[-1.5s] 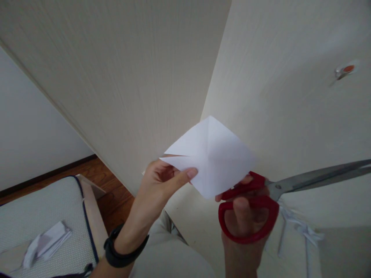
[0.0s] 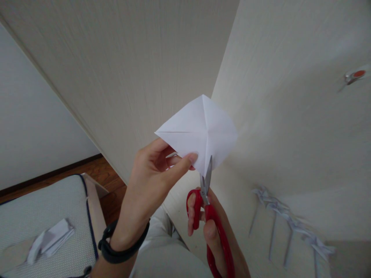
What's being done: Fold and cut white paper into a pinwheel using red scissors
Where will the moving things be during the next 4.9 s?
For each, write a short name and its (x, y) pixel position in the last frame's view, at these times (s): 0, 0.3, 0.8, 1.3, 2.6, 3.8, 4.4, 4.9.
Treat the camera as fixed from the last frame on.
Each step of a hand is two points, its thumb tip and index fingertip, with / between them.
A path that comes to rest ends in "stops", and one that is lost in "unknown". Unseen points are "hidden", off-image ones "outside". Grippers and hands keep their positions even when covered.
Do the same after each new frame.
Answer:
left hand: (201, 154)/(197, 142) (200, 155)/(199, 146) (201, 157)/(201, 149) (199, 153)/(198, 149) (199, 155)/(197, 152) (202, 166)/(194, 157) (201, 167)/(195, 160) (204, 165)/(195, 160)
right hand: (197, 217)/(192, 213) (195, 216)/(195, 215) (191, 213)/(194, 212) (194, 212)/(193, 214) (203, 206)/(189, 212) (207, 207)/(192, 212) (205, 207)/(192, 214) (202, 208)/(191, 213)

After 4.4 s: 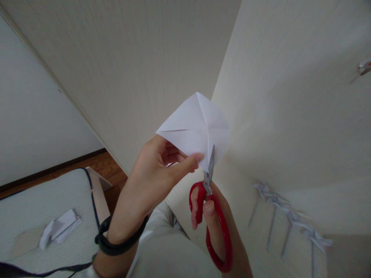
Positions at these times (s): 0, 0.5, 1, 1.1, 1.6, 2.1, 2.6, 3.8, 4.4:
creased white paper square: (201, 129) (204, 128) (209, 130) (209, 130) (207, 130) (203, 130) stops
right hand: (207, 198)/(193, 205) (203, 198)/(193, 204) (203, 198)/(193, 204) (203, 198)/(192, 204) (203, 198)/(191, 204) (204, 197)/(190, 203) (204, 199)/(192, 204) (190, 194)/(193, 204) (191, 194)/(191, 204)

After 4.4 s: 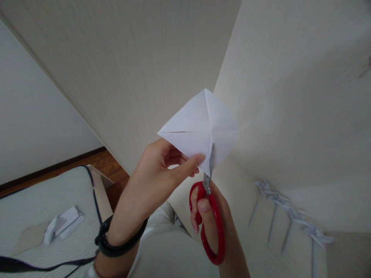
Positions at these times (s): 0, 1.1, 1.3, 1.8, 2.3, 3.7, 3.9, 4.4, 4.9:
creased white paper square: (205, 130) (201, 133) (200, 133) (206, 138) (205, 140) (207, 139) (206, 140) (203, 143) (201, 144)
red-handled scissors: (207, 186) (205, 186) (206, 187) (208, 188) (210, 189) (210, 190) (209, 190) (208, 193) (208, 195)
left hand: (206, 156)/(201, 155) (199, 154)/(192, 173) (199, 153)/(192, 174) (201, 159)/(195, 178) (203, 160)/(197, 177) (203, 163)/(198, 177) (202, 164)/(198, 177) (200, 158)/(200, 172) (202, 159)/(197, 176)
right hand: (193, 195)/(193, 204) (191, 197)/(192, 206) (190, 199)/(191, 205) (203, 196)/(192, 196) (208, 194)/(189, 197) (207, 192)/(188, 191) (206, 193)/(185, 191) (202, 199)/(186, 197) (204, 200)/(184, 199)

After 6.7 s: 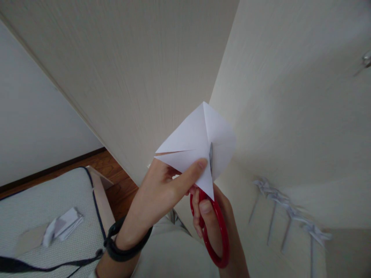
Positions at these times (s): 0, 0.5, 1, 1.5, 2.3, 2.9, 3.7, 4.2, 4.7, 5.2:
creased white paper square: (202, 144) (202, 144) (186, 139) (199, 180) (214, 142) (206, 135) stops
red-handled scissors: (209, 197) (209, 198) (202, 197) (259, 181) (247, 182) (208, 190) (205, 189) stops
left hand: (203, 160)/(200, 171) (205, 159)/(200, 172) (182, 150)/(179, 155) (196, 179)/(201, 165) (198, 163)/(197, 159) (191, 149)/(193, 151) (190, 148)/(195, 148) stops
right hand: (195, 197)/(186, 196) (197, 197)/(186, 195) (198, 208)/(193, 221) (223, 189)/(230, 186) (238, 189)/(225, 186) (197, 206)/(193, 204) (194, 202)/(194, 206) (194, 205)/(194, 208) (196, 204)/(193, 207) (200, 204)/(192, 206)

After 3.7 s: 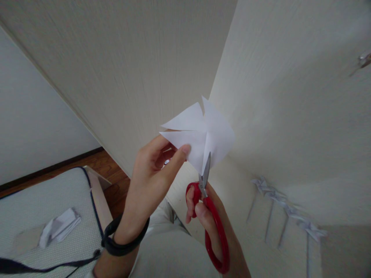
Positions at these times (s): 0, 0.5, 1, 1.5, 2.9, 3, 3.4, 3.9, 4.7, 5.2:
left hand: (187, 145)/(192, 145) (188, 146)/(191, 147) (188, 145)/(193, 144) (188, 145)/(192, 145) (188, 145)/(191, 144) (188, 146)/(191, 145) (188, 145)/(190, 146) (193, 146)/(191, 135) (204, 158)/(194, 144) (203, 158)/(194, 145)
right hand: (190, 199)/(191, 203) (191, 202)/(191, 205) (192, 201)/(190, 204) (196, 201)/(189, 203) (195, 198)/(188, 202) (195, 198)/(188, 203) (196, 195)/(189, 205) (192, 191)/(191, 202) stops

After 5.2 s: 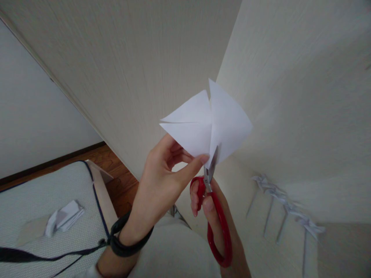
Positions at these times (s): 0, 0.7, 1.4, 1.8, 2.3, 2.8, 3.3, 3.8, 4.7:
left hand: (211, 156)/(201, 142) (209, 155)/(201, 143) (209, 156)/(201, 146) (210, 158)/(202, 146) (211, 157)/(201, 145) (211, 155)/(201, 145) (210, 155)/(201, 145) (209, 154)/(203, 145) (209, 159)/(205, 158)
right hand: (197, 191)/(196, 197) (197, 190)/(196, 196) (196, 191)/(195, 197) (201, 191)/(194, 198) (205, 192)/(194, 200) (203, 193)/(195, 204) (201, 192)/(196, 201) (201, 194)/(196, 204) (207, 192)/(197, 200)

